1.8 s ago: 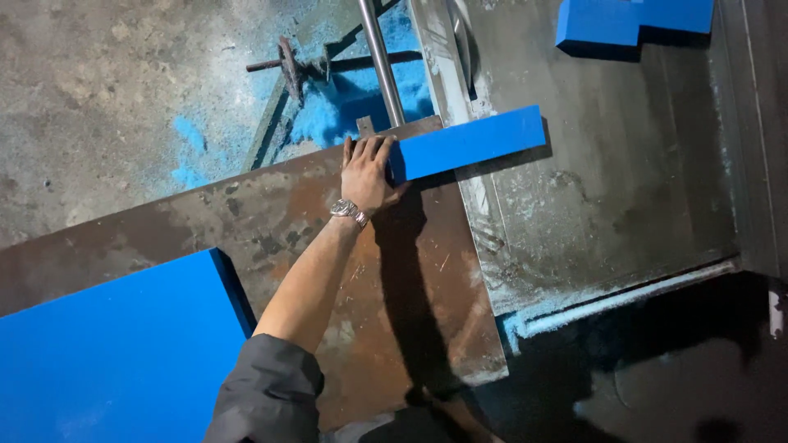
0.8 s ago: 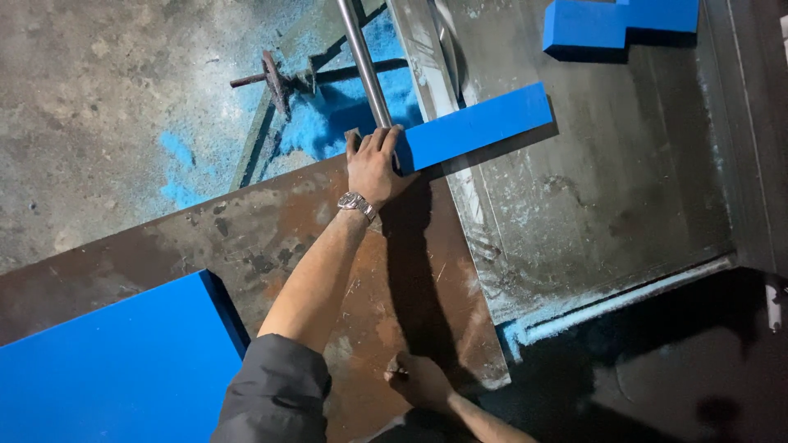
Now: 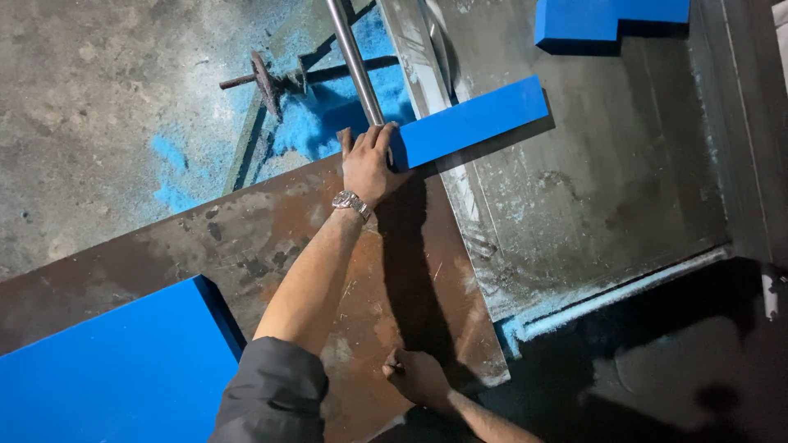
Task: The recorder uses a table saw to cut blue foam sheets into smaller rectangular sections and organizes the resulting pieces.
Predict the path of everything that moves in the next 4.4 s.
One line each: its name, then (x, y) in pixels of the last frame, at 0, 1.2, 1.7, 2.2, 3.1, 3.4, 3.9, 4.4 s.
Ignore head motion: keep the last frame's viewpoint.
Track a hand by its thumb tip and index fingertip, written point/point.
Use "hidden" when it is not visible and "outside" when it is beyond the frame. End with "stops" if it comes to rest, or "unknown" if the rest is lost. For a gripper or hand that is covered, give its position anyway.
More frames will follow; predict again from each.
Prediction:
blue foam bar: (470, 123) (484, 114) (487, 110) (486, 105) (470, 96) (475, 92) stops
rusty metal sliding table: (268, 313) (268, 313) (268, 313) (268, 313) (268, 313) (268, 313) (277, 262) (278, 261)
left hand: (412, 172)/(394, 123) (418, 100)/(409, 114) (414, 100)/(407, 126) (412, 102)/(404, 118) (423, 129)/(406, 85) (420, 139)/(409, 96) (418, 138)/(405, 95) (418, 135)/(405, 91)
right hand: (384, 370)/(393, 369) (402, 224)/(407, 225) (409, 225)/(414, 219) (524, 137)/(549, 89) (530, 100)/(523, 46) (532, 100)/(526, 46) (530, 99)/(522, 45) (529, 95)/(523, 41)

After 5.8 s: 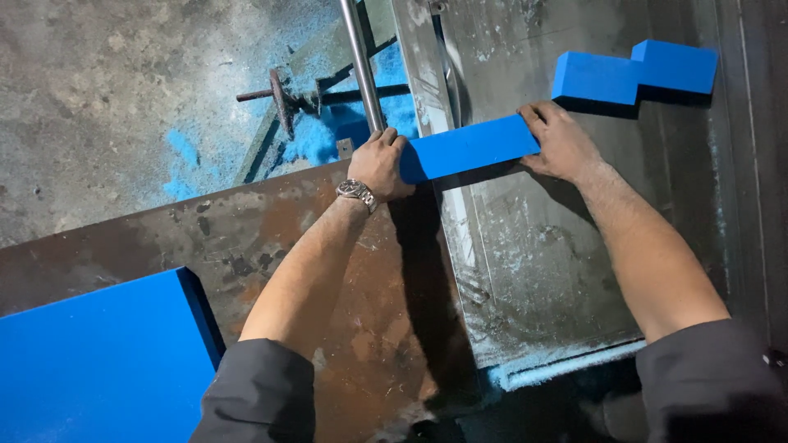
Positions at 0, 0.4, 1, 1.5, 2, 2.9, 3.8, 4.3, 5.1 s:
blue foam bar: (469, 148) (470, 147) (470, 146) (471, 143) (471, 140) (471, 136) (556, 85) (554, 343) outside
small blue foam block: hidden hidden hidden hidden hidden hidden (366, 192) (392, 421) outside
rusty metal sliding table: (246, 305) (245, 304) (243, 304) (244, 301) (245, 299) (248, 298) (269, 307) stops
left hand: (409, 188)/(401, 144) (410, 186)/(401, 145) (410, 187)/(400, 142) (409, 181)/(400, 141) (410, 181)/(401, 136) (411, 178)/(400, 135) (358, 232)/(331, 190) outside/(385, 425) outside
right hand: (526, 160)/(522, 108) (525, 158)/(522, 106) (527, 155)/(524, 105) (526, 155)/(525, 103) (527, 151)/(525, 100) (528, 147)/(525, 92) (558, 126)/(591, 70) (565, 370)/(554, 359) outside

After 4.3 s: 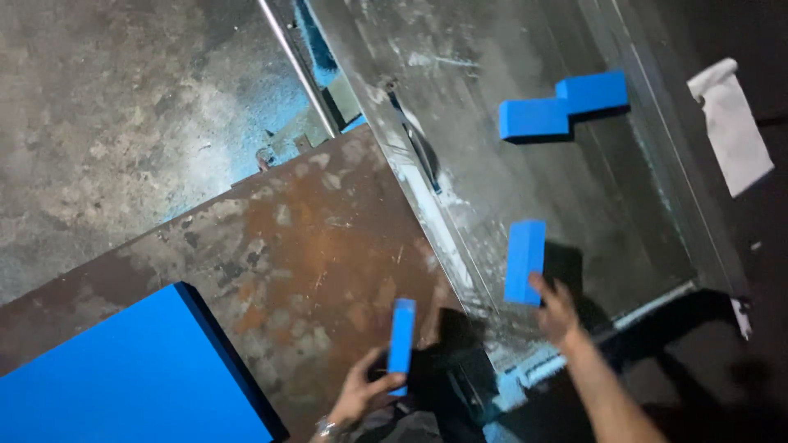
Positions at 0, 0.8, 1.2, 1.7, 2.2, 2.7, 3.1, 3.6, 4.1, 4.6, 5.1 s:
blue foam bar: (526, 262) (612, 381) (633, 381) (622, 350) (606, 341) (588, 302) (594, 301) (587, 296) (610, 306) stops
small blue foam block: (401, 345) (583, 378) (607, 379) (599, 350) (588, 346) (573, 309) (580, 306) (573, 301) (598, 308) (592, 307) (592, 310)
small blue foam block: (533, 119) (533, 119) (533, 119) (533, 119) (533, 119) (545, 214) (570, 291) (571, 282) (585, 284) (585, 279) (588, 286)
small blue foam block: (592, 94) (592, 94) (592, 94) (592, 94) (592, 94) (592, 94) (592, 94) (592, 94) (592, 94) (662, 141) (640, 200)
left hand: (401, 377)/(398, 352) (593, 394)/(572, 379) (606, 387)/(593, 374) (634, 366)/(592, 353) (602, 344)/(584, 348) (600, 304)/(566, 317) (606, 309)/(564, 307) (603, 307)/(562, 307) (613, 296)/(583, 272) (610, 297)/(579, 272) (617, 333)/(621, 279)
right hand: (537, 278)/(531, 277) (622, 399)/(612, 373) (640, 388)/(618, 363) (626, 361)/(613, 343) (587, 238)/(598, 203) (576, 238)/(585, 213) (608, 295)/(598, 287) (605, 282)/(593, 269) (617, 270)/(608, 260) (640, 164)/(655, 119) (629, 212)/(635, 168)

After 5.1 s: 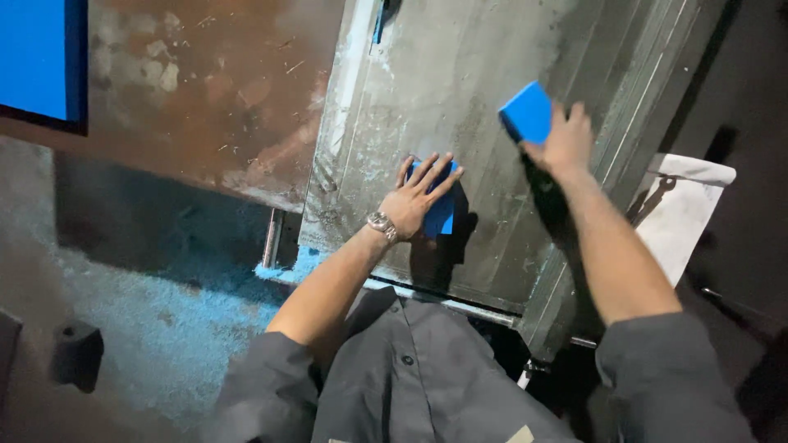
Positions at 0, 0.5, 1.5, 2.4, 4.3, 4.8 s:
blue foam bar: (432, 197) (432, 190) (429, 163) (129, 194) outside outside
small blue foam block: (417, 191) (418, 186) (413, 165) (133, 197) outside outside
small blue foam block: (447, 201) (447, 192) (441, 162) (104, 200) outside outside
small blue foam block: (529, 116) (464, 189) (446, 162) (16, 224) outside outside
left hand: (430, 232)/(456, 168) (441, 214)/(427, 153) (371, 194)/(365, 195) (132, 225)/(156, 200) outside outside
right hand: (525, 149)/(557, 106) (465, 192)/(467, 183) (399, 177)/(468, 148) (115, 194)/(118, 147) unknown

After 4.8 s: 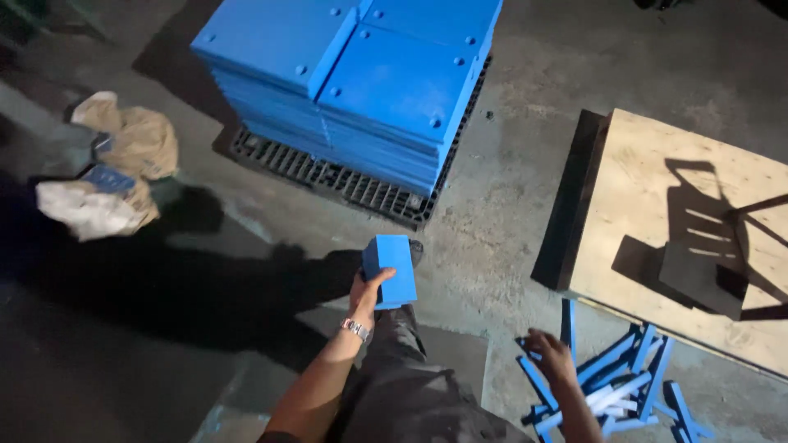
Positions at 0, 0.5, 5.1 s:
blue foam bar: (390, 272) (361, 162) hidden
small blue foam block: (382, 274) (349, 162) hidden
small blue foam block: (393, 271) (373, 163) hidden
small blue foam block: (396, 268) (384, 163) hidden
left hand: (391, 273)/(377, 265) (387, 183)/(336, 165) unknown
right hand: (538, 338)/(530, 335) (519, 381)/(512, 381) outside

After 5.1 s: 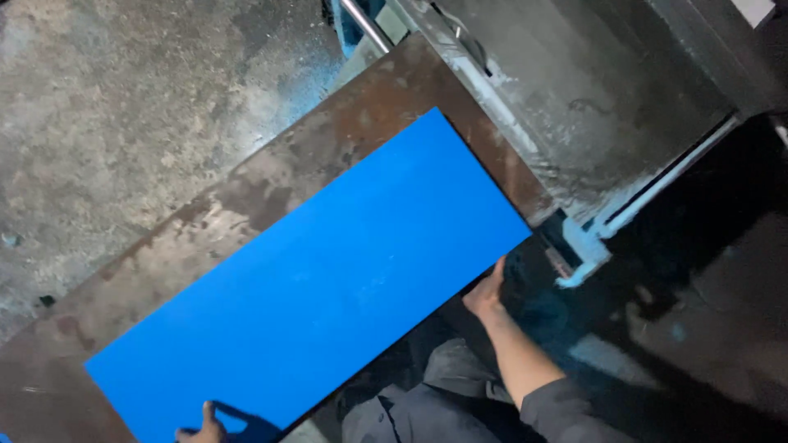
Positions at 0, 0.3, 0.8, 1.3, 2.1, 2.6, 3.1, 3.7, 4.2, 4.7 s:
large blue foam sheet: (314, 295) (297, 282) (312, 276) (321, 265) (361, 279) (388, 241) (414, 167) (418, 139) (420, 131) (448, 120)
right hand: (505, 255)/(473, 248) (491, 254)/(459, 248) (489, 248)/(466, 252) (504, 243)/(501, 259) (554, 230)/(546, 246) (577, 201)/(572, 217) (607, 139)/(599, 158) (604, 118)/(600, 135) (643, 74)/(683, 66) outside

